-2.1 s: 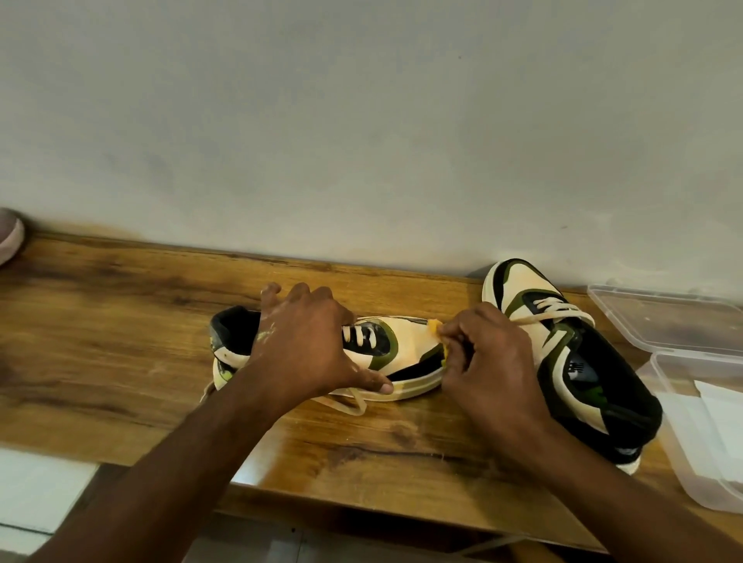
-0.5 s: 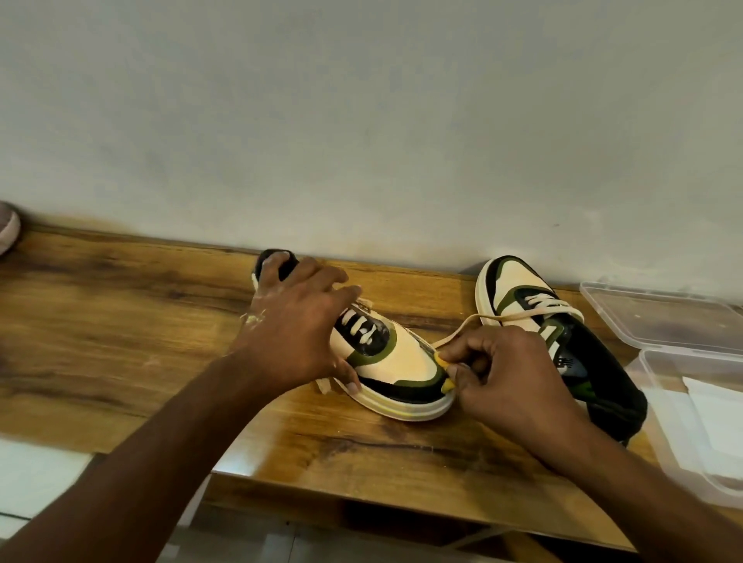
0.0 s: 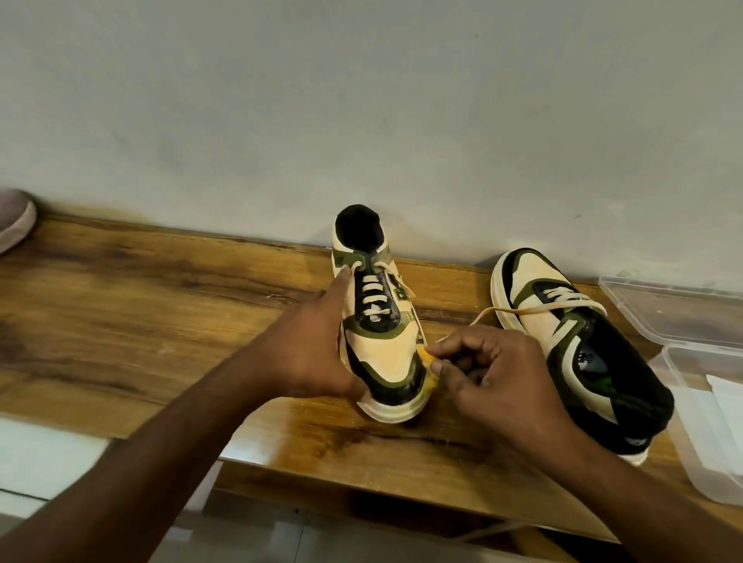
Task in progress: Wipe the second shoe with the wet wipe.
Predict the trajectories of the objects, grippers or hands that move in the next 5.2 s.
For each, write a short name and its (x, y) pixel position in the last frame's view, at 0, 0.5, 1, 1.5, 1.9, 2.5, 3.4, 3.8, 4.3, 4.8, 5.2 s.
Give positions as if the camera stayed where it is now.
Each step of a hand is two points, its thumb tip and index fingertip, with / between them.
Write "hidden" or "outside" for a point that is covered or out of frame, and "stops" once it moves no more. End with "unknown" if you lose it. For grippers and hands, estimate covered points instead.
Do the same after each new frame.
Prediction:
cream, green and black sneaker: (377, 313) (374, 314) (376, 314) (375, 313) (373, 315) (374, 313) (368, 313) (368, 313) (376, 313) (421, 314) (426, 314)
small yellow wipe: (427, 359) (393, 376) (412, 367) (410, 367) (398, 377) (391, 397) (393, 354) (394, 358) (394, 386) (421, 352) (419, 343)
left hand: (373, 396)/(354, 257) (388, 418)/(356, 260) (390, 420)/(358, 260) (390, 420)/(358, 259) (387, 421)/(359, 261) (388, 420)/(356, 261) (382, 422)/(355, 260) (382, 421)/(353, 261) (418, 425)/(365, 261) (385, 426)/(388, 281) (381, 421)/(390, 282)
right hand: (433, 367)/(426, 351) (403, 392)/(398, 381) (423, 388)/(422, 377) (414, 387)/(412, 377) (406, 399)/(403, 390) (404, 414)/(405, 407) (411, 369)/(402, 360) (409, 367)/(407, 361) (413, 384)/(409, 387) (428, 363)/(428, 343) (425, 358)/(426, 351)

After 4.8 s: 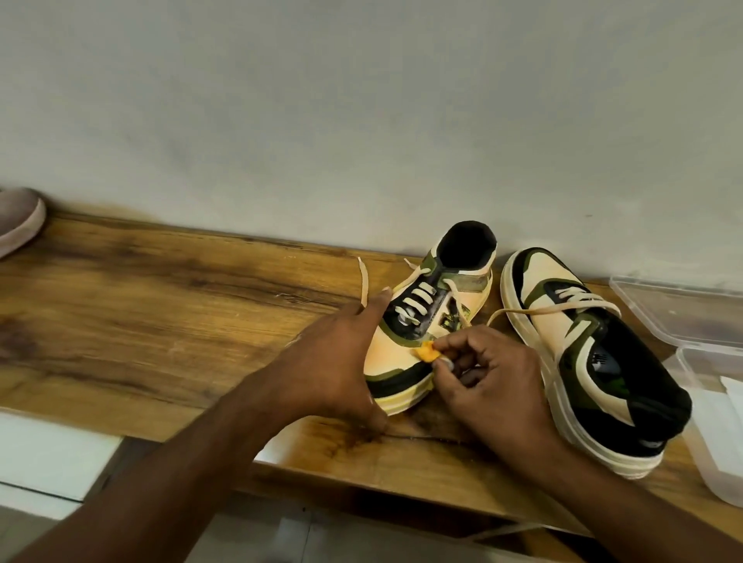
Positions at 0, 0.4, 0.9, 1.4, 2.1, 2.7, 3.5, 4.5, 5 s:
small yellow wipe: (427, 352) (425, 343) (427, 344) (434, 337) (419, 340) (409, 345) (408, 338) (414, 335) (402, 355)
left hand: (390, 426)/(394, 281) (386, 421)/(396, 281) (386, 420)/(396, 282) (385, 417)/(399, 283) (392, 421)/(402, 287) (398, 424)/(407, 287) (384, 418)/(404, 288) (367, 419)/(401, 293) (367, 424)/(397, 294)
right hand: (434, 363)/(434, 343) (431, 358)/(432, 351) (434, 360)/(435, 353) (440, 350)/(444, 346) (424, 361)/(424, 354) (417, 367)/(414, 360) (416, 368)/(405, 351) (424, 371)/(413, 338) (404, 401)/(397, 365)

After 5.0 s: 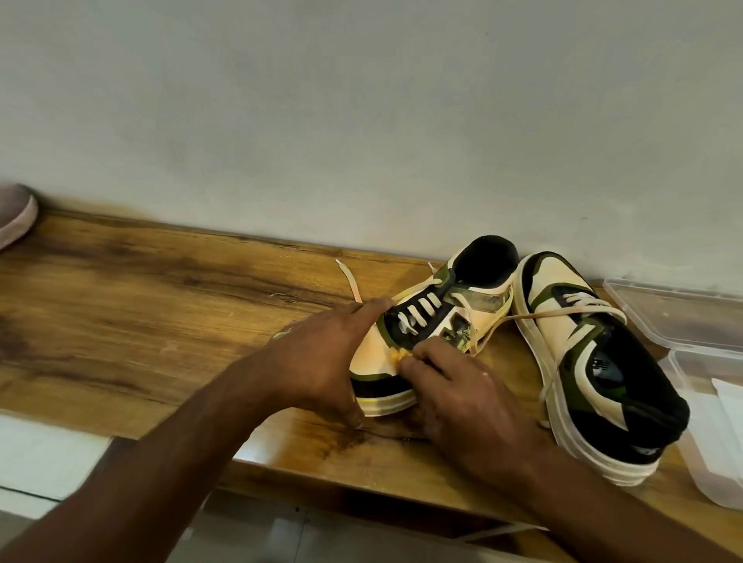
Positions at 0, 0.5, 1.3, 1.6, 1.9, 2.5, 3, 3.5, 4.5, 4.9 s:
small yellow wipe: (401, 356) (437, 330) (445, 319) (440, 328) (408, 355) (447, 327) (452, 326) (456, 319) (457, 309) (456, 311)
left hand: (364, 425)/(396, 295) (415, 431)/(397, 292) (393, 425)/(397, 300) (391, 424)/(399, 298) (389, 423)/(398, 301) (394, 414)/(403, 303) (399, 414)/(404, 308) (398, 409)/(405, 309) (399, 418)/(408, 308) (403, 425)/(408, 302)
right hand: (402, 403)/(396, 366) (448, 349)/(444, 325) (458, 336)/(454, 322) (454, 341)/(450, 332) (416, 381)/(407, 367) (466, 340)/(457, 330) (468, 337)/(462, 328) (472, 333)/(466, 325) (472, 322)/(466, 310) (468, 326)/(461, 312)

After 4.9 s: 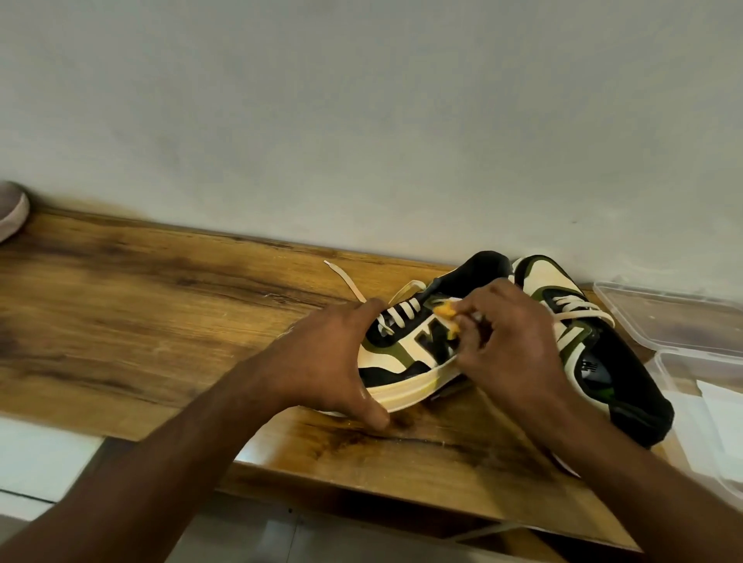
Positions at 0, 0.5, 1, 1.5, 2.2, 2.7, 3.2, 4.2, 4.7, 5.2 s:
cream, green and black sneaker: (418, 333) (407, 338) (409, 349) (404, 350) (371, 366) (376, 365) (376, 366) (378, 367) (373, 365) (349, 368)
small yellow wipe: (446, 312) (440, 313) (418, 331) (423, 326) (430, 320) (454, 315) (447, 312) (452, 304) (455, 305) (440, 310)
left hand: (393, 424)/(399, 302) (390, 427)/(394, 304) (397, 435)/(398, 304) (392, 445)/(392, 307) (409, 360)/(392, 260) (421, 316)/(422, 322) (414, 316)/(420, 325) (416, 318)/(419, 330) (409, 315)/(412, 329) (381, 301)/(387, 322)
right hand: (458, 326)/(451, 313) (453, 329)/(450, 319) (424, 344)/(415, 329) (430, 332)/(423, 318) (433, 340)/(434, 326) (457, 326)/(457, 314) (455, 321)/(453, 302) (461, 311)/(459, 295) (464, 311)/(463, 296) (456, 323)/(449, 304)

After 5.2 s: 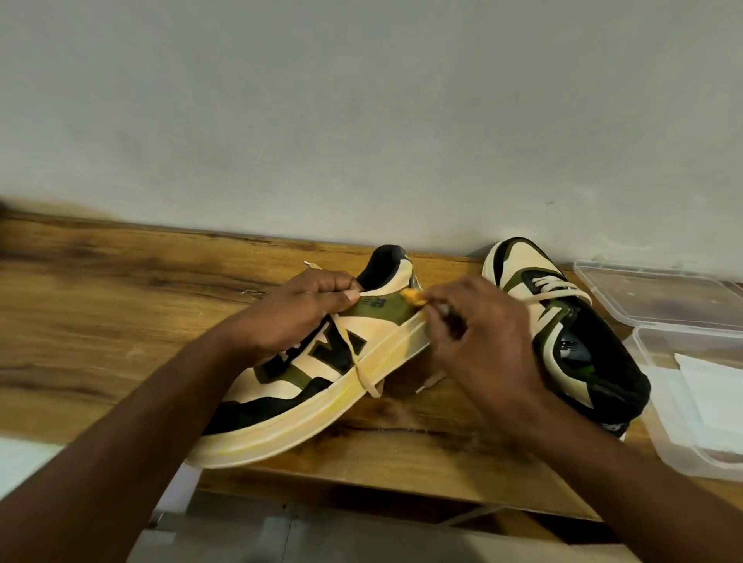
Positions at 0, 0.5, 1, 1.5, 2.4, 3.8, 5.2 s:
cream, green and black sneaker: (323, 362) (318, 362) (320, 360) (320, 365) (308, 324) (297, 317) (287, 319)
small yellow wipe: (413, 297) (391, 309) (375, 325) (367, 324) (425, 301) (385, 319) (398, 307)
left hand: (352, 291)/(361, 313) (352, 292)/(356, 316) (353, 290)/(357, 315) (361, 295)/(361, 318) (340, 356)/(375, 312) (387, 282)/(401, 290) (378, 291)/(392, 298)
right hand: (430, 310)/(422, 290) (408, 321)/(398, 299) (393, 341)/(380, 316) (386, 339)/(374, 315) (435, 306)/(435, 299) (401, 333)/(395, 311) (402, 324)/(400, 301)

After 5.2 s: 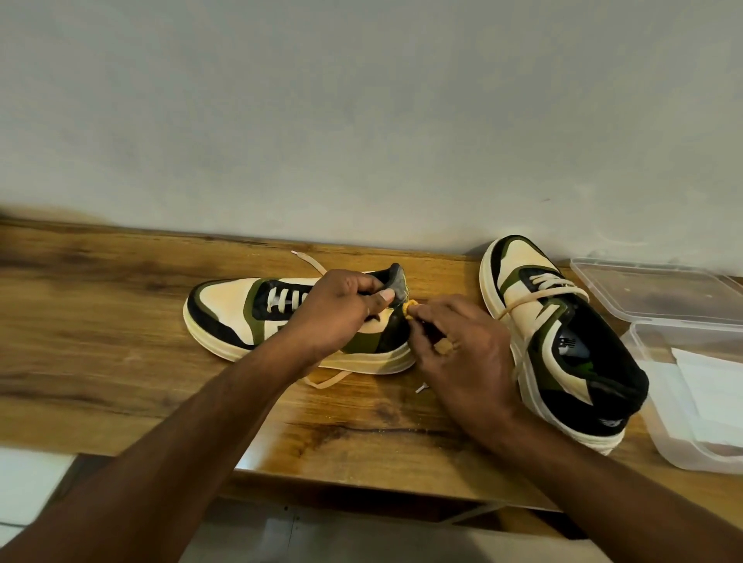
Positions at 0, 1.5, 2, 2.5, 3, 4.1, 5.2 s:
cream, green and black sneaker: (300, 323) (296, 322) (303, 326) (311, 331) (305, 329) (306, 322) (318, 324)
small yellow wipe: (410, 309) (372, 317) (390, 306) (391, 309) (392, 309) (392, 322) (401, 309)
left hand: (389, 293)/(403, 299) (384, 289)/(386, 323) (384, 298)/(380, 329) (383, 311)/(376, 342) (374, 304)/(365, 340) (374, 308)/(373, 328) (376, 308)/(381, 327)
right hand: (415, 325)/(412, 302) (388, 332)/(378, 309) (406, 322)/(399, 299) (415, 318)/(409, 300) (400, 323)/(399, 304) (397, 329)/(396, 314) (413, 318)/(412, 306)

